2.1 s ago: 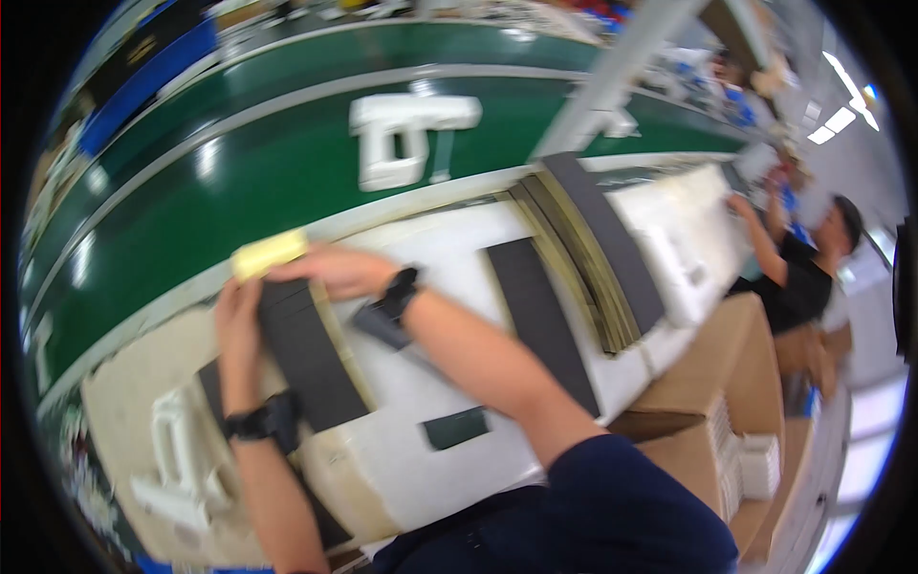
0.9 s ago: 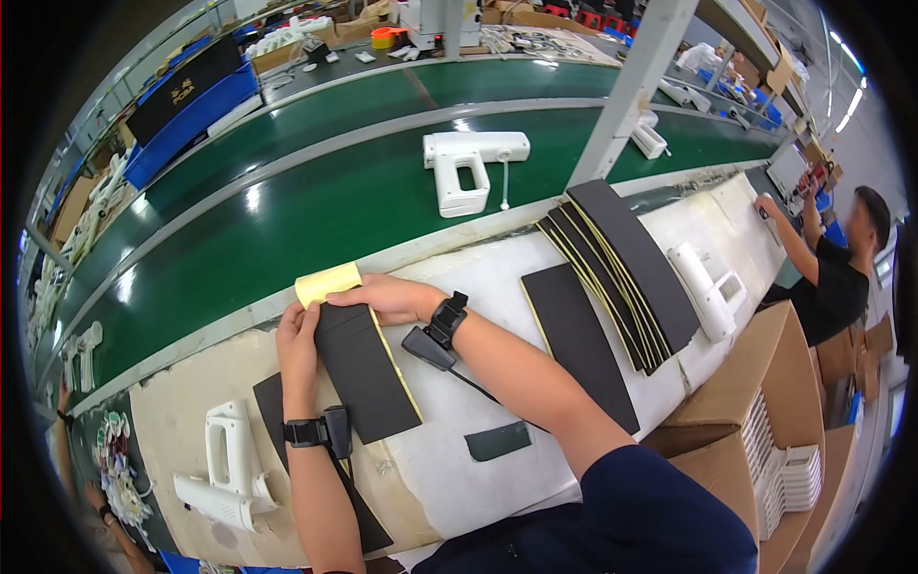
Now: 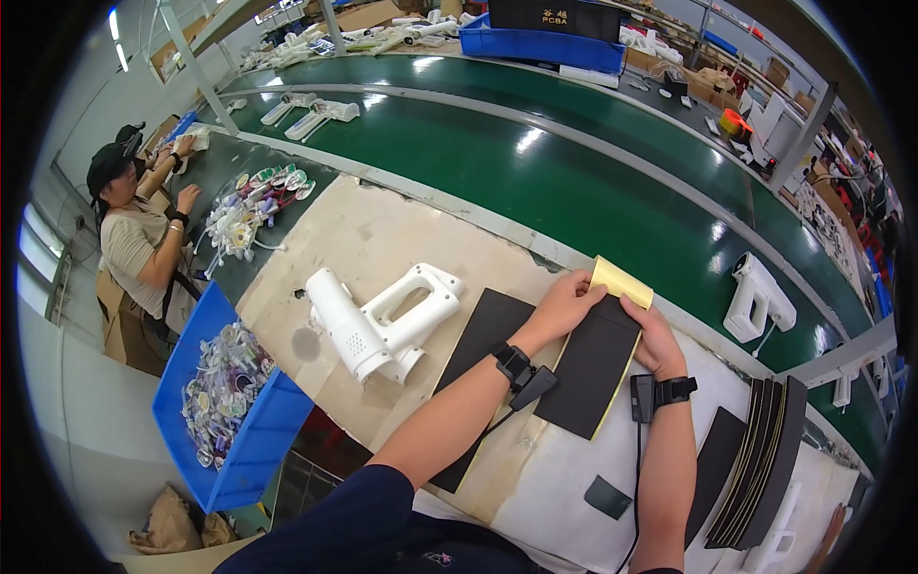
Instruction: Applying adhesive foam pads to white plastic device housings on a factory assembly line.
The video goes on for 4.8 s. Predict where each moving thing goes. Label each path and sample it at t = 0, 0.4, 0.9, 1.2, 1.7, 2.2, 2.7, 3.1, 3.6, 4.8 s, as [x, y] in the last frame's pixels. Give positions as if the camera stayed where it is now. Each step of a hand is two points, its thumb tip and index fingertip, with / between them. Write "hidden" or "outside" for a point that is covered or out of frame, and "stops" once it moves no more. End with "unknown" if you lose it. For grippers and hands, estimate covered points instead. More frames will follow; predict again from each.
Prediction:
black foam pad sheet with peeled yellow backing: [592, 359] [594, 359] [595, 357] [595, 362] [605, 356] [609, 364] [606, 371] [602, 386] [614, 384] [614, 384]
left hand: [605, 288]/[601, 285] [606, 289]/[602, 286] [607, 287]/[603, 283] [606, 290]/[601, 288] [598, 284]/[596, 281] [588, 280]/[590, 281] [583, 271]/[581, 259] [606, 309]/[607, 276] [600, 297]/[602, 265] [634, 333]/[648, 295]

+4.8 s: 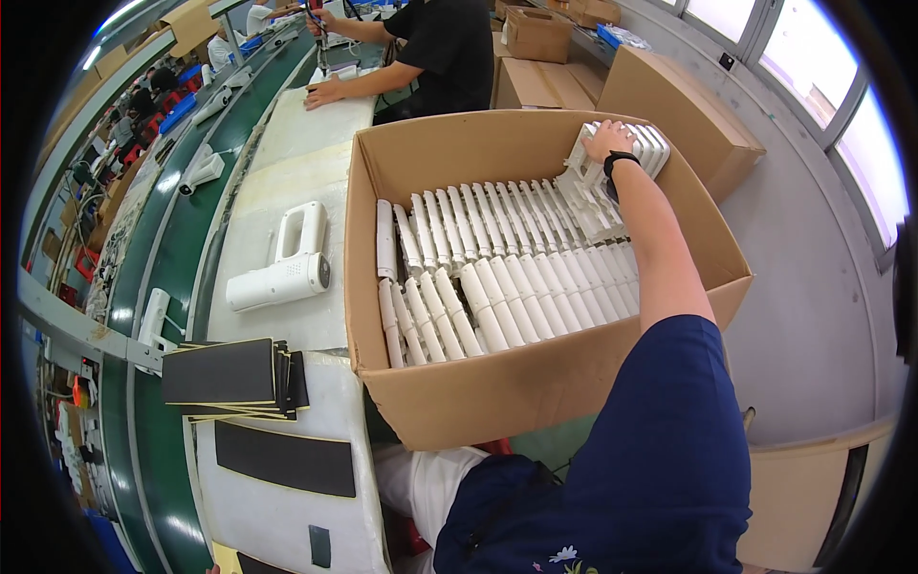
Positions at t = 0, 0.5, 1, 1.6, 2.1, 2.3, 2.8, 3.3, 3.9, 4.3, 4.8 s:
stack of white housing shells: [641, 161] [642, 151] [646, 150] [309, 186] outside hidden hidden outside outside outside outside
left hand: outside/[211, 568] outside/[231, 573] outside outside unknown
right hand: [586, 139]/[611, 123] [580, 141]/[602, 112] [601, 140]/[617, 115] [360, 45]/outside outside unknown

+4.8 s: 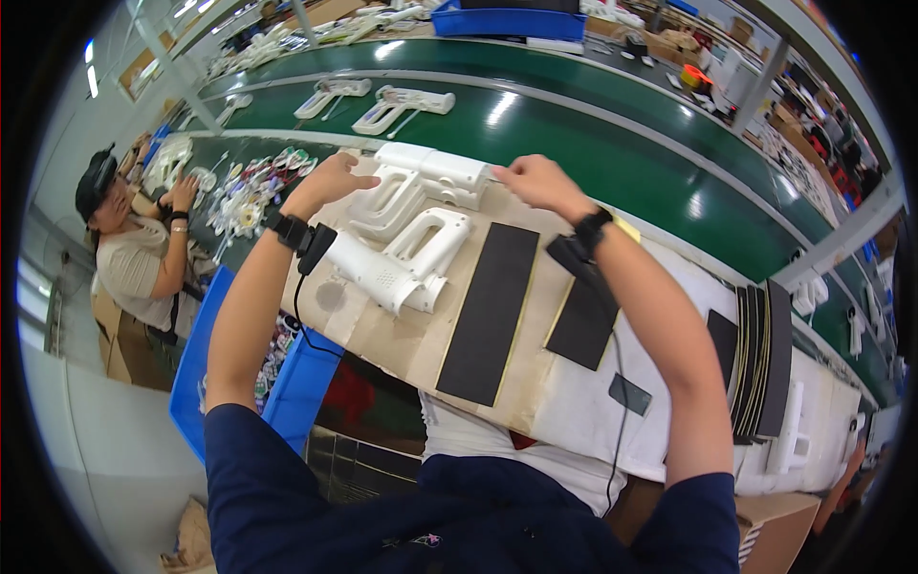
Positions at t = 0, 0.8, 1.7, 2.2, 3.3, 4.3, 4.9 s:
left hand: [379, 186]/[356, 171] [413, 348]/[421, 333] [469, 348]/[471, 343] [470, 345]/[470, 340] [373, 304]/[394, 257] [385, 297]/[402, 247] [528, 407]/[541, 381]
right hand: [494, 168]/[511, 185] [559, 302]/[556, 305] [583, 290]/[581, 297] [582, 291]/[581, 299] [574, 294]/[571, 301] [571, 293]/[568, 300] [583, 306]/[578, 310]

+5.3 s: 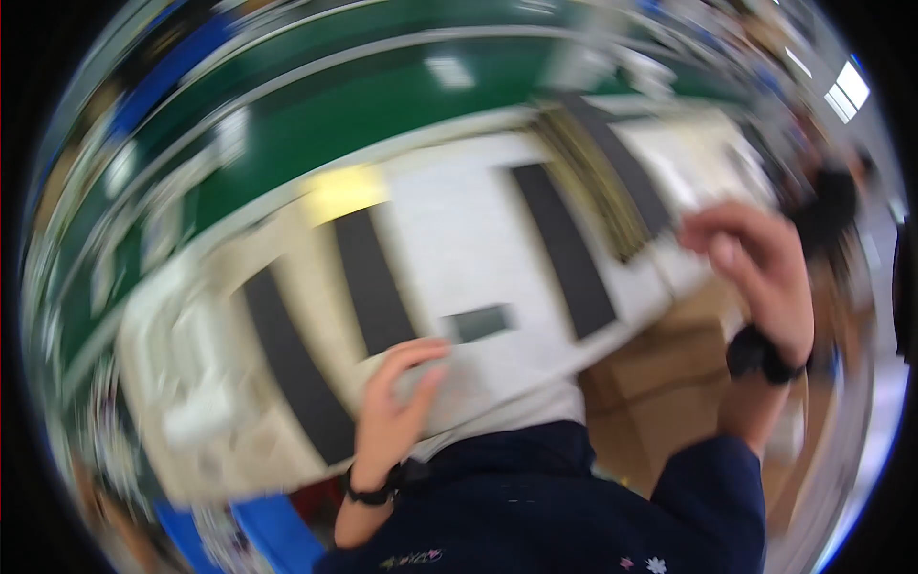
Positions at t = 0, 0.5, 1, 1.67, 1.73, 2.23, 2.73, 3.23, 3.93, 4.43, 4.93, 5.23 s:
stack of white housing shells: hidden [782, 434] [766, 426] [768, 433] [767, 433] hidden hidden hidden [167, 401] [124, 331] [135, 307] [134, 318]
left hand: [440, 373]/[442, 357] [485, 354]/[486, 336] [501, 317]/[496, 308] [504, 326]/[494, 320] [503, 326]/[493, 320] [541, 340]/[536, 333] [496, 344]/[499, 335] [388, 396]/[470, 383] [154, 461]/[164, 420] [104, 373]/[110, 344] [112, 324]/[125, 315] [112, 333]/[124, 322]
right hand: [710, 249]/[692, 224] [806, 438]/[801, 452] [783, 405]/[799, 424] [790, 417]/[801, 433] [791, 416]/[800, 430] [615, 180]/[628, 171] unknown

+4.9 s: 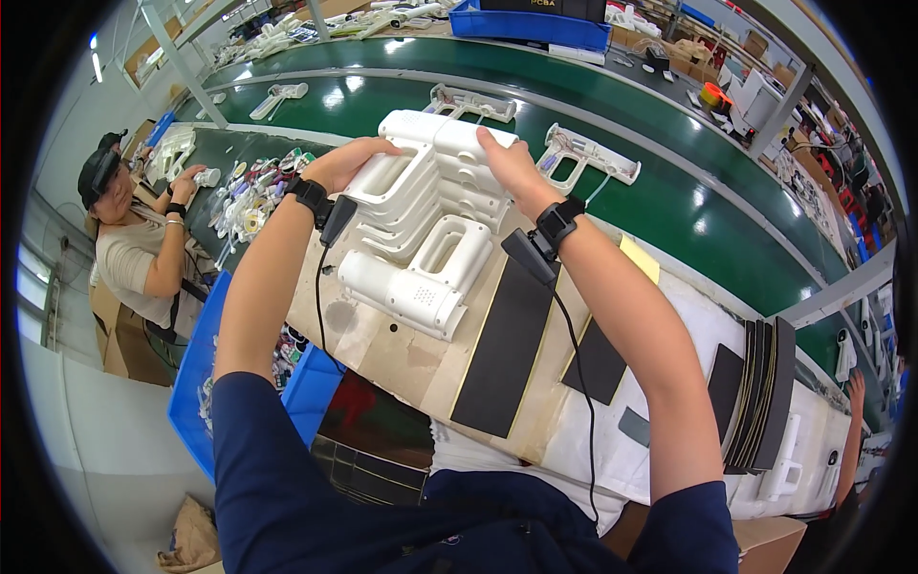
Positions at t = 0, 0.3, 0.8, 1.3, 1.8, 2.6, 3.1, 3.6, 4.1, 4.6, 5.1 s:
black foam pad sheet with peeled yellow backing: [597, 359] [597, 359] [620, 331] [624, 348] [694, 321] [636, 269] [626, 261] [626, 266] [630, 270] [633, 295] [635, 296]
small black foam pad: hidden hidden hidden hidden hidden [689, 164] [639, 157] [652, 152] [652, 152] [652, 152] hidden
small black foam pad: hidden hidden hidden hidden hidden hidden hidden hidden [646, 209] [627, 205] [636, 199]
left hand: [403, 148]/[412, 155] [402, 154]/[409, 158] [525, 257]/[531, 247] [631, 319]/[624, 310] [682, 307]/[674, 283] [621, 233]/[630, 238] [620, 231]/[623, 231] [633, 241]/[624, 234] [635, 241]/[629, 233] [644, 262]/[637, 256] [644, 263]/[635, 252]
right hand: [480, 131]/[511, 149] [482, 131]/[516, 153] [629, 250]/[644, 256] [638, 295]/[642, 283] [701, 284]/[685, 288] [681, 173]/[682, 169] [637, 171]/[636, 161] [642, 232]/[636, 222] [650, 213]/[642, 207] [652, 212]/[622, 194] [654, 196]/[627, 170]

